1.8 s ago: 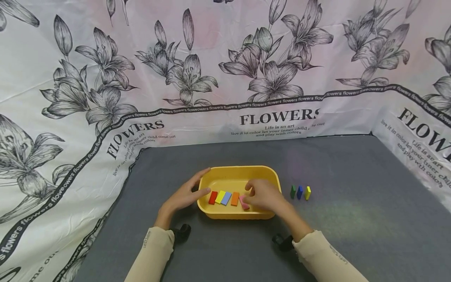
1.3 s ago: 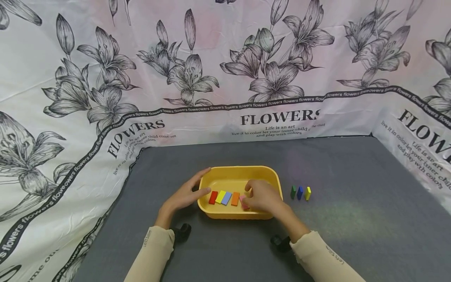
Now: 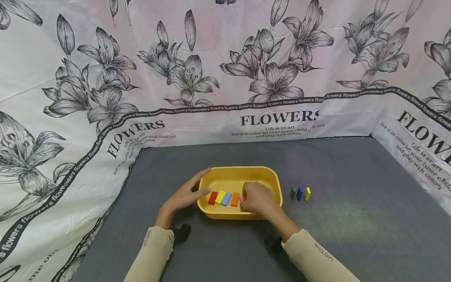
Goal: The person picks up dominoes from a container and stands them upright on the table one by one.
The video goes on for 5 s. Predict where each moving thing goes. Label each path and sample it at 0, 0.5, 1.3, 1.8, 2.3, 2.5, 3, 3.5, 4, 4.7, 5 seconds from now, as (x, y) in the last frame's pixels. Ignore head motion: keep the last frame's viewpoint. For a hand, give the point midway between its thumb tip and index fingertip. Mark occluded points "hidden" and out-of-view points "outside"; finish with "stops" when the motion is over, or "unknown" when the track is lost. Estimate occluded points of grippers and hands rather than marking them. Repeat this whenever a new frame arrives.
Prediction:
pink domino: (242, 199) (244, 198) (250, 193) (249, 188) (260, 181) (266, 179) (282, 175) (302, 170) (319, 175) (317, 191) (318, 192)
right hand: (248, 202) (250, 200) (250, 193) (250, 187) (261, 180) (267, 179) (282, 175) (302, 170) (317, 175) (319, 189) (319, 192)

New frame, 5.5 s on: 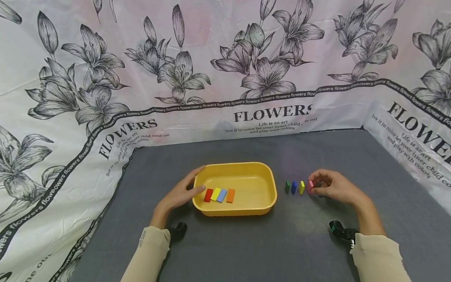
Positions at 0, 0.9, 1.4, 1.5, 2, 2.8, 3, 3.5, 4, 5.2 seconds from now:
right hand: (312, 187) (307, 177) (288, 175) (284, 175) (260, 181) (235, 192) (232, 196) (228, 200) (232, 199) (232, 195)

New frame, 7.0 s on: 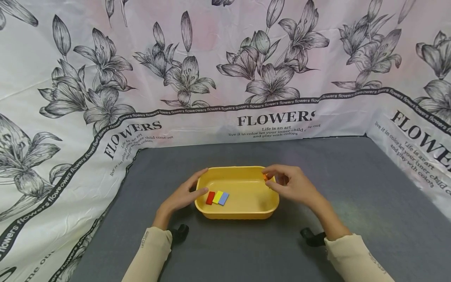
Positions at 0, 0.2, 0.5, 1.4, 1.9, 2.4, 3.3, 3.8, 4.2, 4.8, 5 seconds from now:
orange domino: (266, 177) (272, 176) (282, 174) (309, 174) (323, 180) (321, 191) stops
right hand: (267, 178) (274, 177) (284, 176) (309, 176) (323, 181) (322, 189) (322, 192) (321, 185) (312, 174) (280, 175) (270, 179)

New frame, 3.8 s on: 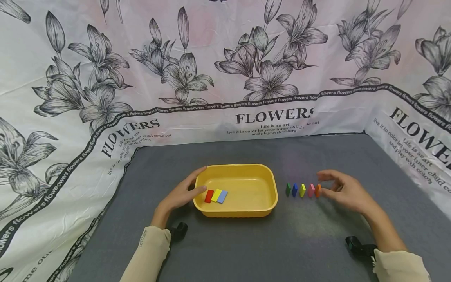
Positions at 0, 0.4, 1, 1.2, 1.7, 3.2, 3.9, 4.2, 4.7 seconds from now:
right hand: (320, 183) (311, 172) (279, 173) (268, 177) (250, 183) (223, 200) (225, 202) stops

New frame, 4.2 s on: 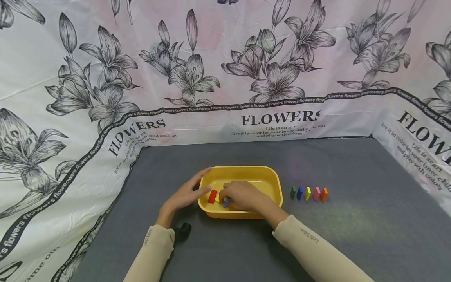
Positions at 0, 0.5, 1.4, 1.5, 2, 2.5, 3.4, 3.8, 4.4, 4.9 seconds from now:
light blue domino: (226, 202) (227, 202) (242, 191) (244, 190) (252, 186) (262, 179) (302, 170) (314, 170) (335, 171) (335, 185)
right hand: (228, 204) (227, 205) (243, 190) (245, 189) (253, 186) (264, 178) (303, 171) (316, 172) (337, 173) (336, 185)

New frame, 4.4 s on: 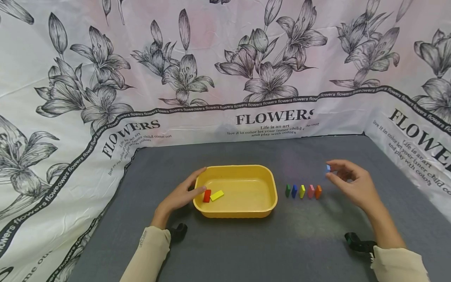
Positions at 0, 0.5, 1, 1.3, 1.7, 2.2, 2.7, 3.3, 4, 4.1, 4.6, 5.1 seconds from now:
light blue domino: (328, 169) (328, 183) (326, 191) stops
right hand: (330, 171) (330, 182) (328, 189) (328, 190) (328, 189) (328, 188) (322, 178) (295, 175) (267, 175) (263, 177) (245, 183) (232, 187)

